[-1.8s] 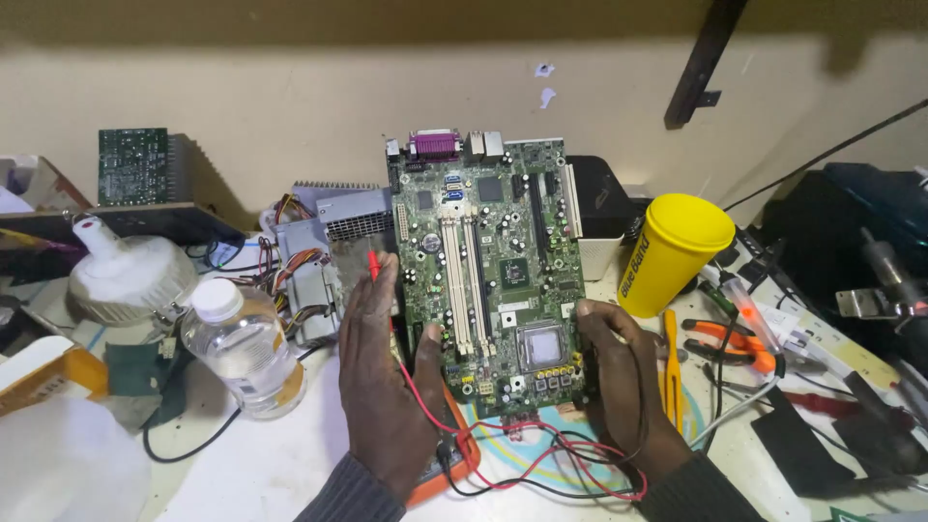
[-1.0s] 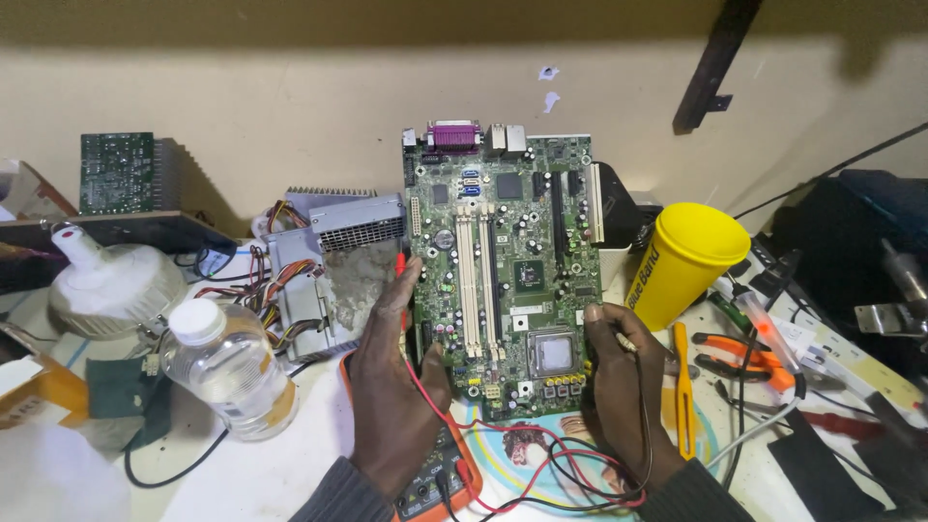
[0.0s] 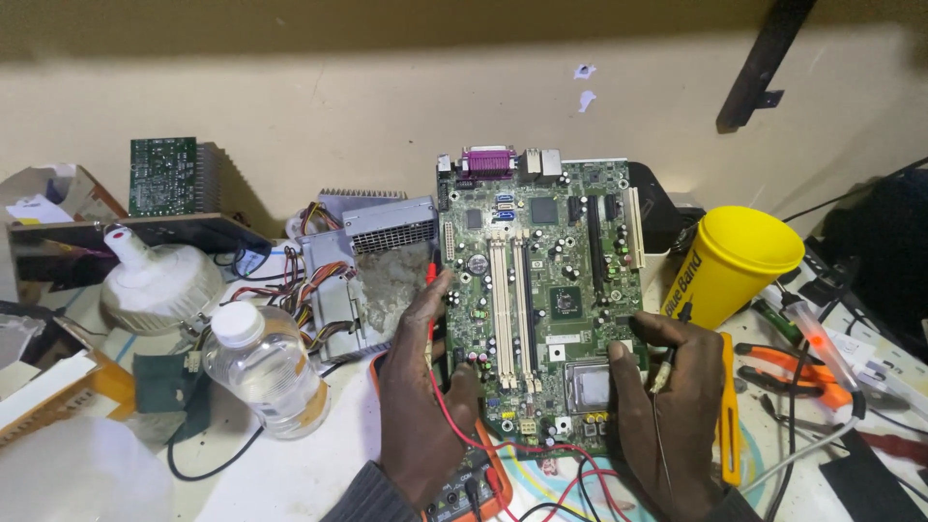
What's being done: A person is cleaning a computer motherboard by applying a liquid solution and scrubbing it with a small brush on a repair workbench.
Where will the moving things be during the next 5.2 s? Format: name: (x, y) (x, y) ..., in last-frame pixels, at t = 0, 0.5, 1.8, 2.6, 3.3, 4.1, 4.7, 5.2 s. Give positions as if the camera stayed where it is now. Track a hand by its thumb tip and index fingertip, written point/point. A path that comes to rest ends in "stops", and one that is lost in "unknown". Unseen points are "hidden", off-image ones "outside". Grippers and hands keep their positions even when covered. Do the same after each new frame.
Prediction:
green computer motherboard: (542, 297) (546, 299) (543, 301) (456, 266) (500, 253) (510, 277) (522, 291) (526, 299)
red test probe with lead: (432, 278) (545, 400) outside outside hidden hidden hidden hidden
left hand: (461, 373)/(443, 271) (575, 510)/(566, 410) (459, 307)/(458, 305) (451, 260)/(417, 215) (463, 310)/(478, 295) (482, 342)/(486, 331) (495, 371)/(508, 357) (473, 450)/(467, 380)
right hand: (621, 348)/(644, 318) (625, 343)/(659, 308) (624, 345)/(638, 327) (665, 393)/(614, 329) (623, 358)/(649, 367) (646, 340)/(654, 313) (637, 355)/(660, 300) (639, 353)/(668, 325)

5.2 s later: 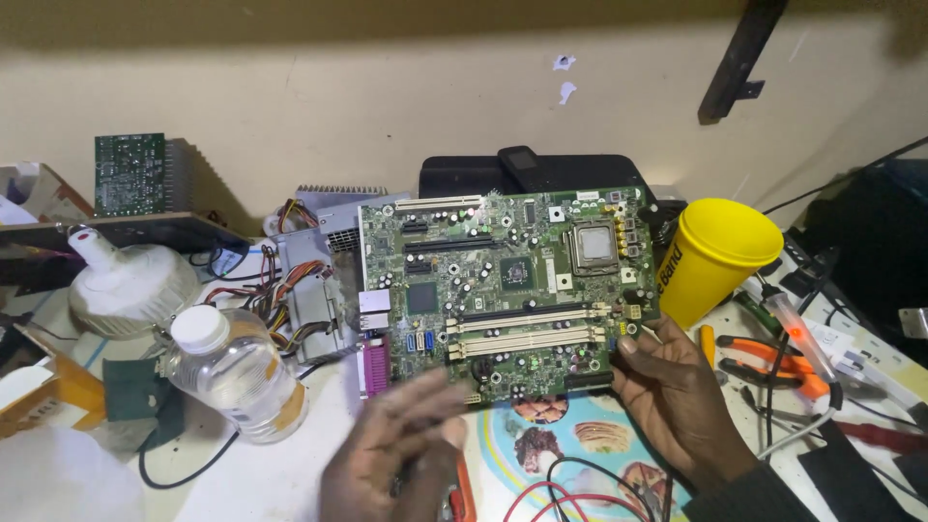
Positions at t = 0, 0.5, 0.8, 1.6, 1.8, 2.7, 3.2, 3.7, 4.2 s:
green computer motherboard: (508, 294) (507, 296) (525, 279) (490, 332) (488, 326) (491, 344) (471, 333) (385, 263) (425, 285)
orange and black multimeter: (458, 493) (458, 493) (458, 493) (458, 493) (458, 493) (458, 493) (458, 493) (414, 483) (536, 432)
left hand: (450, 451)/(444, 379) (402, 370)/(354, 317) (389, 389)/(352, 328) (374, 404)/(313, 336) (387, 409)/(303, 334) (389, 442)/(362, 392) (384, 426)/(328, 402) (335, 452)/(305, 436) (352, 410)/(314, 425)
right hand: (621, 347)/(649, 319) (622, 347)/(642, 305) (634, 344)/(659, 292) (648, 357)/(646, 305) (630, 365)/(646, 319) (638, 369)/(664, 313) (649, 329)/(620, 303) outside/(415, 494) (577, 465)/(554, 392)

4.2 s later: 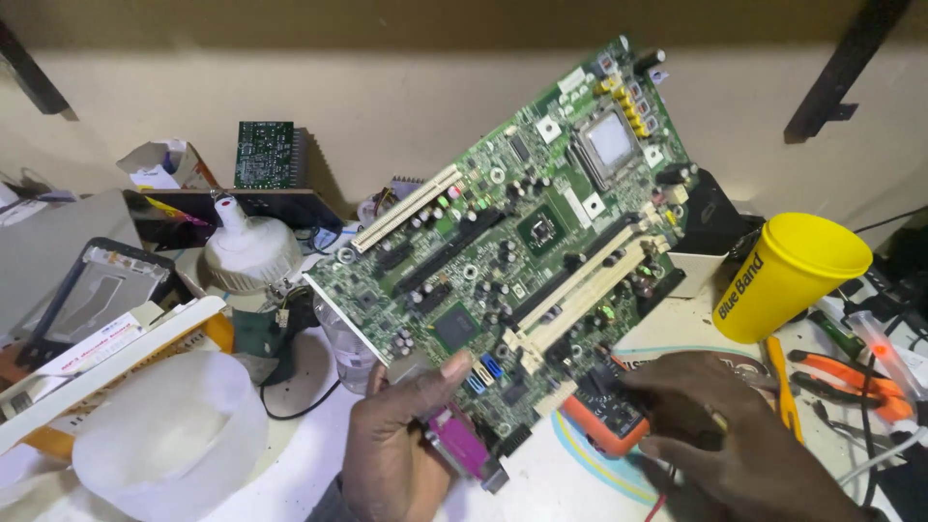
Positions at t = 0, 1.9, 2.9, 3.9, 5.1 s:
green computer motherboard: (515, 268) (585, 314) stops
small yellow brush: (784, 389) (635, 386) stops
clear plastic bottle with white cap: (348, 345) (348, 345) (392, 347) (382, 353) (371, 351)
left hand: (458, 365)/(422, 375) (619, 445)/(633, 504) (422, 363)/(443, 292) (426, 342)/(474, 310) (417, 370)/(471, 343)
right hand: (645, 445)/(626, 378) (650, 412)/(643, 386) (643, 414)/(636, 391) stops

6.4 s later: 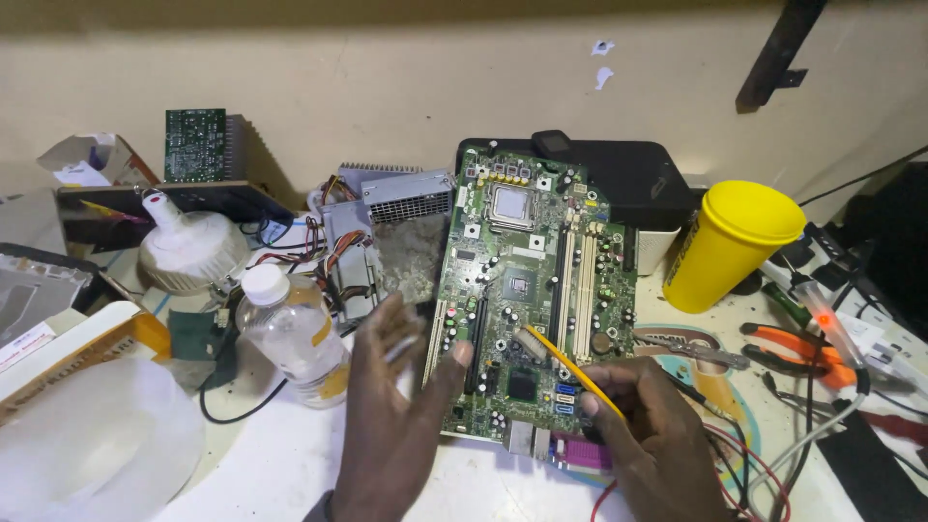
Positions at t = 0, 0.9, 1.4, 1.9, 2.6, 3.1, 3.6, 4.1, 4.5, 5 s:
green computer motherboard: (534, 302) (554, 247) (559, 240) (553, 239) stops
small yellow brush: (580, 377) (632, 352) (586, 384) (589, 377) (594, 364) (652, 309) (614, 288) (619, 276) (659, 294) (622, 283)
left hand: (462, 346)/(403, 300) (508, 262)/(486, 250) (507, 259)/(476, 275) (509, 261)/(473, 267) (510, 262)/(470, 271) (530, 267)/(471, 277) (531, 266)/(472, 269) stops
right hand: (587, 397)/(584, 380) (650, 367)/(631, 347) (604, 398)/(614, 407) (604, 393)/(616, 416) (607, 389)/(616, 401) (679, 315)/(705, 316) (635, 295)/(650, 293) (637, 293)/(655, 291) (680, 306)/(695, 299) (640, 297)/(658, 298)

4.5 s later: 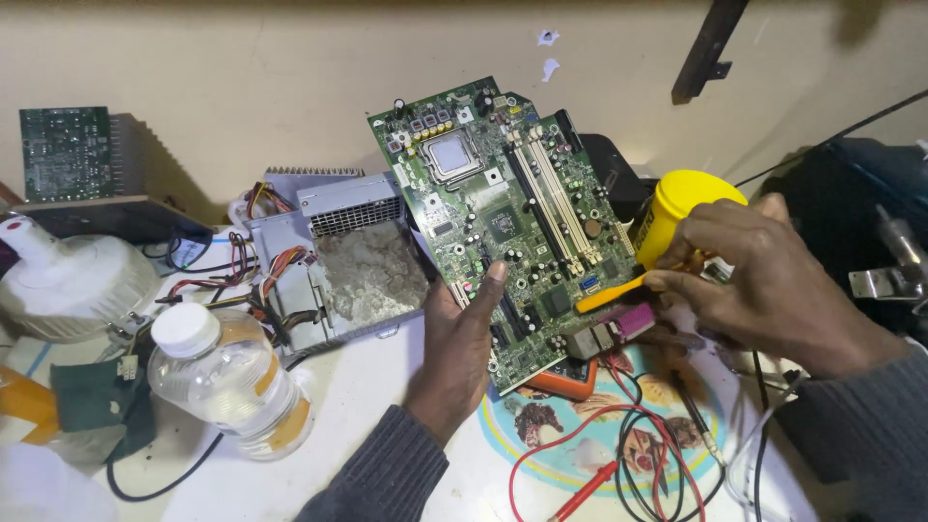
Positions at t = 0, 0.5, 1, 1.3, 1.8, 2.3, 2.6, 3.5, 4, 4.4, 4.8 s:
small yellow brush: (631, 286) (596, 278) (565, 289) (593, 306) (528, 307) (526, 301) (487, 214) (499, 242) (505, 182) (507, 171) (520, 168)
left hand: (503, 273)/(435, 273) (503, 270)/(435, 272) (500, 270)/(434, 276) (496, 270)/(432, 277) (468, 253)/(434, 273) (475, 255)/(437, 267) (486, 243)/(444, 265) (477, 254)/(470, 242) (488, 262)/(456, 240) (489, 261)/(447, 261) (493, 257)/(450, 253)
right hand: (653, 296)/(666, 288) (617, 291)/(634, 290) (592, 299)/(603, 309) (614, 312)/(629, 325) (556, 410)/(547, 315) (546, 397)/(538, 313) (503, 268)/(496, 248) (523, 298)/(519, 258) (538, 185)/(524, 188) (522, 179)/(509, 167) (524, 172)/(525, 170)

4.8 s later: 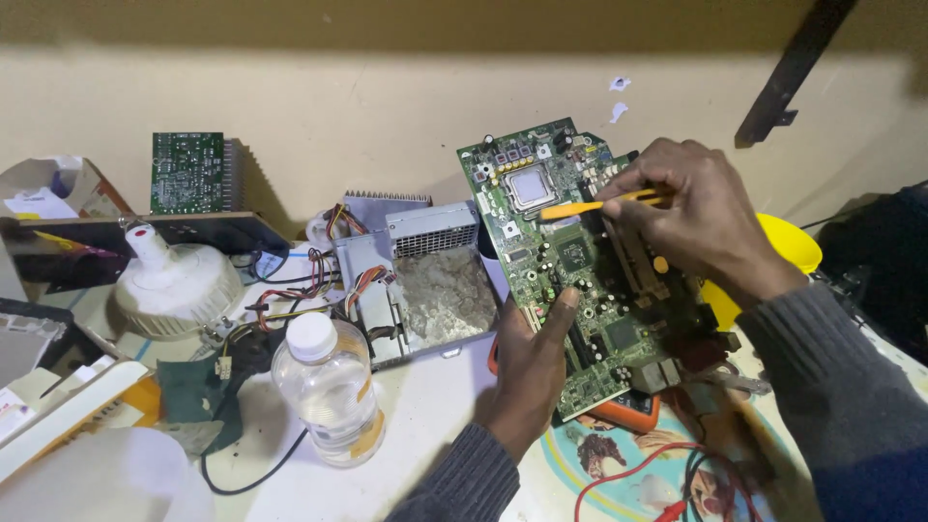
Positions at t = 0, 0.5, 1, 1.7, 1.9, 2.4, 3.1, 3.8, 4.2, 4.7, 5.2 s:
small yellow brush: (594, 206) (562, 227) (569, 226) (547, 249) (549, 262) (550, 259) (600, 188) (571, 206) (580, 214) (628, 205) (599, 247)
left hand: (570, 288)/(513, 281) (569, 289)/(515, 275) (576, 293)/(514, 283) (578, 286)/(510, 292) (578, 290)/(510, 299) (567, 291)/(512, 279) (577, 298)/(507, 289) (579, 303)/(516, 276) (583, 301)/(507, 290) (580, 296)/(504, 290) (560, 286)/(506, 265)
right hand: (599, 210)/(599, 208) (564, 233)/(572, 238) (567, 237)/(576, 230) (558, 243)/(566, 232) (564, 240)/(570, 235) (563, 224)/(573, 225) (626, 184)/(606, 177) (571, 189)/(570, 193) (600, 190)/(581, 199) (638, 187)/(630, 193) (613, 230)/(599, 239)

